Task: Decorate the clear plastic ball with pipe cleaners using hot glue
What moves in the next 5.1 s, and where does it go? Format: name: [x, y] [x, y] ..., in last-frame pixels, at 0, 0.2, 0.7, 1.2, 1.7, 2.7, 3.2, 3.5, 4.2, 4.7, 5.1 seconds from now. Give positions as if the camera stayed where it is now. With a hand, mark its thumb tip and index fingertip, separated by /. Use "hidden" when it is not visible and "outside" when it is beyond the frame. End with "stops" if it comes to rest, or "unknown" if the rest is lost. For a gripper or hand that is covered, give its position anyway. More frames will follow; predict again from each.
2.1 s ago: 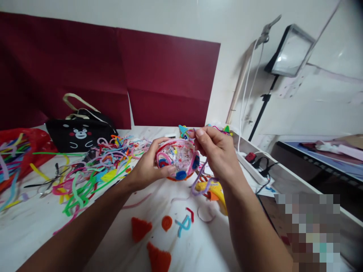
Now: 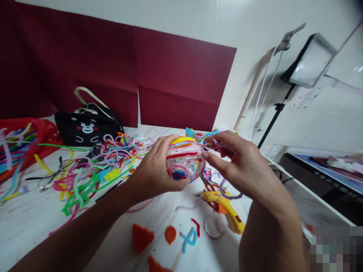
clear plastic ball decorated with pipe cleaners: [185, 159] [184, 156] [183, 157] [183, 162] [183, 162] [184, 153] [182, 153] [181, 153] [188, 156] [196, 156] [191, 155]
long purple pipe cleaner: [222, 191] [223, 196] [217, 193] [211, 191] [206, 189] [201, 184] [200, 183] [199, 184] [205, 195] [202, 203] [198, 200]
left hand: [185, 176]/[180, 137] [186, 174]/[178, 135] [186, 177]/[174, 132] [187, 178]/[177, 137] [191, 185]/[178, 135] [191, 178]/[176, 133] [188, 168]/[174, 132] [188, 166]/[172, 133] [174, 148]/[167, 127] [156, 138]/[167, 128] [182, 162]/[174, 130]
right hand: [204, 152]/[204, 146] [189, 168]/[200, 134] [185, 184]/[192, 129] [187, 185]/[189, 135] [186, 186]/[190, 134] [191, 180]/[195, 126] [188, 180]/[193, 125] [186, 179]/[191, 125] [203, 179]/[196, 127] [217, 171]/[198, 132] [212, 172]/[197, 132]

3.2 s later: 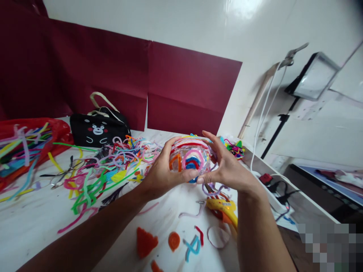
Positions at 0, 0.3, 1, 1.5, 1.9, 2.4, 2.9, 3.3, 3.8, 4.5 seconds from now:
clear plastic ball decorated with pipe cleaners: [191, 159] [190, 158] [197, 161] [204, 162] [200, 161] [195, 157] [189, 155] [186, 155] [183, 153] [149, 125]
long purple pipe cleaner: [208, 189] [206, 189] [213, 201] [209, 208] [205, 206] [197, 204] [189, 204] [185, 204] [184, 202] [240, 182]
left hand: [197, 174]/[184, 139] [196, 171]/[181, 139] [187, 154]/[177, 133] [171, 144]/[178, 134] [195, 168]/[185, 137] [199, 181]/[180, 135] [196, 181]/[178, 130] [195, 179]/[176, 130] [190, 170]/[173, 129] [165, 141]/[133, 103]
right hand: [197, 185]/[202, 132] [194, 184]/[200, 132] [212, 185]/[205, 134] [226, 178]/[206, 139] [220, 178]/[204, 139] [213, 181]/[203, 137] [204, 181]/[196, 136] [198, 181]/[192, 139] [195, 178]/[191, 136] [317, 139]/[323, 116]

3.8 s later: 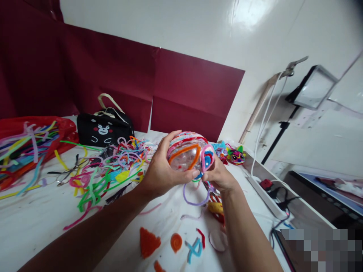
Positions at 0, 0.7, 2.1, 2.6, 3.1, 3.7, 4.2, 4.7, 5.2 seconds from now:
clear plastic ball decorated with pipe cleaners: [190, 156] [161, 128] [171, 136] [170, 136] [170, 135] [170, 136] [171, 136] [170, 137] [182, 149]
long purple pipe cleaner: [190, 202] [240, 185] [264, 196] [247, 163] [233, 185] [235, 190] [234, 190] [231, 190] [218, 194]
left hand: [197, 172]/[181, 132] [175, 143]/[147, 107] [182, 152]/[159, 114] [180, 153]/[159, 114] [180, 153]/[157, 112] [180, 152]/[157, 111] [181, 154]/[159, 112] [180, 152]/[157, 113] [190, 167]/[175, 123]
right hand: [202, 179]/[197, 139] [317, 146]/[322, 126] outside [352, 140]/[331, 151] [324, 134]/[301, 145] [312, 136]/[297, 149] [313, 135]/[297, 155] [300, 130]/[292, 156] [254, 136]/[246, 149]

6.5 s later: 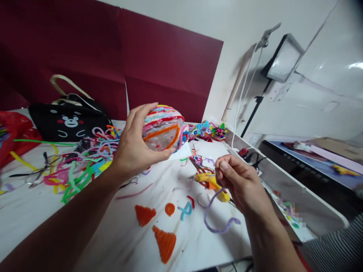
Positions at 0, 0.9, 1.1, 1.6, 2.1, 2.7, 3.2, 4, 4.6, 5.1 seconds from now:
clear plastic ball decorated with pipe cleaners: [164, 130] [158, 123] [163, 126] [176, 139] [163, 149] [172, 163] [171, 163] [168, 161] stops
long purple pipe cleaner: [206, 219] [175, 178] [175, 178] [175, 178] [175, 178] [175, 178] [175, 178] [175, 178] hidden hidden
yellow hot glue gun: [213, 183] [213, 183] [213, 183] [213, 183] [213, 183] [212, 178] [212, 178] [225, 172] [214, 186] [215, 192]
left hand: [171, 147]/[159, 105] [167, 150]/[148, 93] [170, 153]/[156, 99] [185, 159]/[170, 115] [172, 165]/[156, 128] [174, 177]/[169, 144] [173, 177]/[169, 145] [172, 174]/[167, 144] [173, 176]/[172, 148] [174, 174]/[169, 144]
right hand: [218, 160]/[217, 170] [183, 181]/[183, 179] [207, 190]/[203, 189] [231, 202]/[225, 201] [211, 200]/[205, 201] [220, 187]/[217, 182] [217, 186]/[217, 188] [213, 185]/[216, 184] [205, 198]/[211, 190] [203, 197]/[214, 192]

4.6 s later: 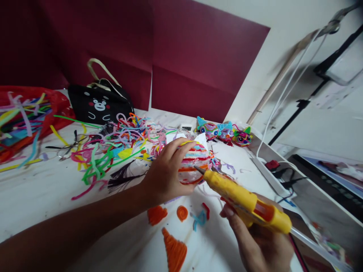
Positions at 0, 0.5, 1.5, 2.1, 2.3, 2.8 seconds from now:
yellow hot glue gun: [247, 204] [251, 213] [239, 190] [232, 189] [232, 189] [240, 193]
right hand: [228, 213]/[238, 205] [227, 211]/[243, 209] [230, 202]/[221, 185] [225, 195]/[219, 190] [224, 195]/[218, 185] [234, 202]/[230, 186]

